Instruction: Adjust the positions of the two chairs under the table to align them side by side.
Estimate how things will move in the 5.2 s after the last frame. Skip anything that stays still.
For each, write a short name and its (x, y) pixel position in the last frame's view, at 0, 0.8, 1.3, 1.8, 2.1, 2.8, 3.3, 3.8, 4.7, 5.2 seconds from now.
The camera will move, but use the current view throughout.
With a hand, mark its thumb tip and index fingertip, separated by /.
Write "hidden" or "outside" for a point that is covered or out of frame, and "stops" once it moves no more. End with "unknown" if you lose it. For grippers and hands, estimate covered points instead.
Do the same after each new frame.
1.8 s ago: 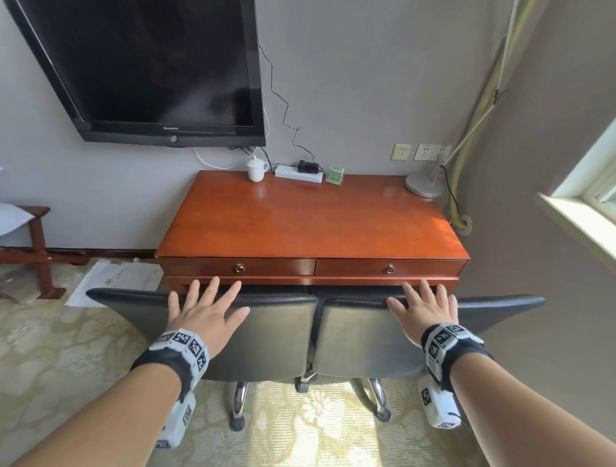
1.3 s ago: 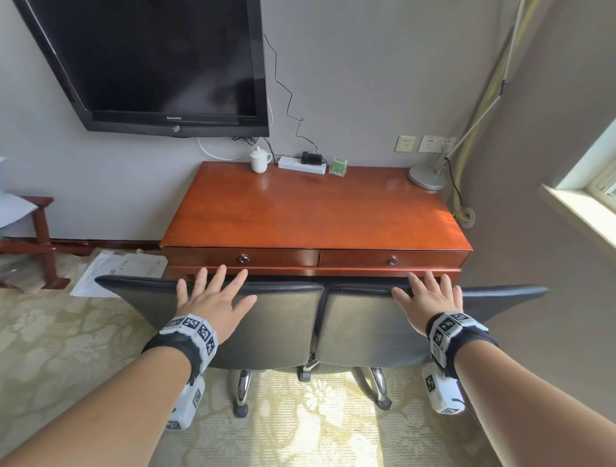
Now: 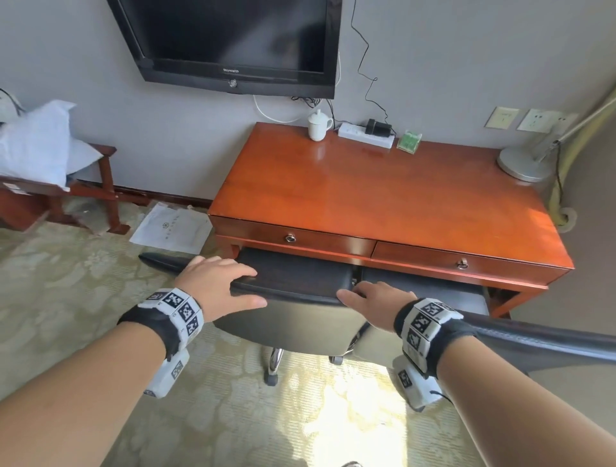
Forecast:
black leather office chair: (281, 316) (265, 302) (272, 292) (274, 289) (284, 289) stops
black leather office chair: (462, 345) (462, 345) (462, 345) (462, 345) (462, 345) (496, 350) (501, 348) (499, 342) (495, 338) (499, 334)
left hand: (267, 297)/(257, 273) (207, 281)/(224, 259) (217, 265)/(230, 247) (218, 261)/(231, 243) (269, 260)/(274, 219) (466, 338)/(483, 322) (456, 328)/(473, 323) (444, 315)/(465, 311) (448, 314)/(467, 311) (465, 309)/(470, 299)
right hand: (337, 286)/(353, 302) (319, 301)/(336, 289) (323, 286)/(339, 278) (325, 284)/(343, 251) (436, 275)/(451, 263) (594, 316)/(593, 346) (585, 315)/(594, 345) (577, 307)/(585, 347) (585, 294)/(585, 331) (588, 289)/(592, 325)

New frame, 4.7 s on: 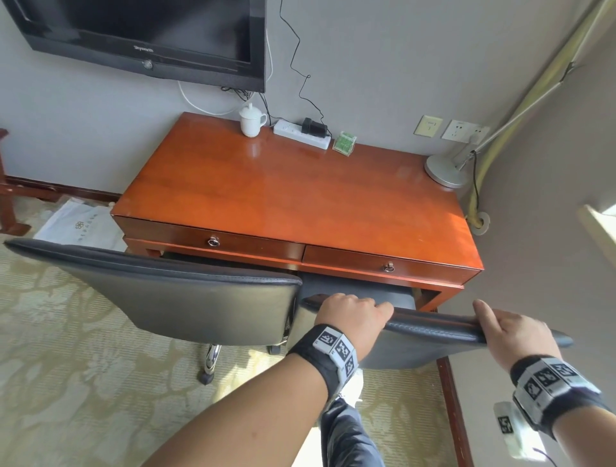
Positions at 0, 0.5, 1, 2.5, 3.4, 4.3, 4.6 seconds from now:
black leather office chair: (193, 300) (193, 300) (169, 294) (177, 294) (196, 300) stops
black leather office chair: (414, 340) (418, 335) (386, 331) (382, 330) (377, 331) (377, 331) (361, 332)
left hand: (356, 325)/(374, 322) (374, 319)/(378, 308) (249, 283)/(253, 281) (247, 285)/(255, 283) (293, 260)/(270, 241) (168, 258)/(163, 271) (173, 262)/(160, 277)
right hand: (480, 300)/(480, 336) (483, 294)/(487, 329) (481, 291)/(483, 328) (478, 289)/(481, 328) (472, 266)/(474, 277) (334, 286)/(342, 296) (325, 289)/(334, 303)

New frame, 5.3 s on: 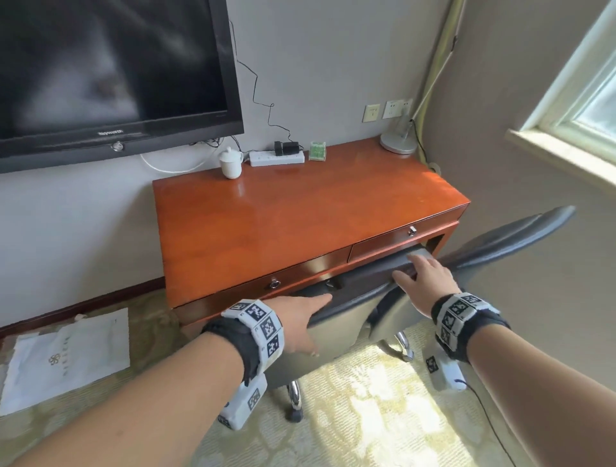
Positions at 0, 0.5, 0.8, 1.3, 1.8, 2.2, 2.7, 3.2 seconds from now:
black leather office chair: (327, 323) (294, 333) (318, 322) (315, 329) (323, 327) (324, 327) (320, 326) (313, 327)
left hand: (318, 348)/(330, 292) (190, 394)/(239, 323) (183, 359)/(242, 329) (179, 369)/(231, 335) (202, 372)/(253, 337) (202, 373)/(252, 334) (176, 375)/(240, 331) (167, 363)/(227, 324)
right hand: (394, 271)/(408, 255) (298, 304)/(316, 331) (279, 321)/(279, 336) (281, 337)/(277, 351) (298, 334)/(296, 347) (297, 330)/(295, 346) (285, 329)/(286, 349) (273, 319)/(275, 342)

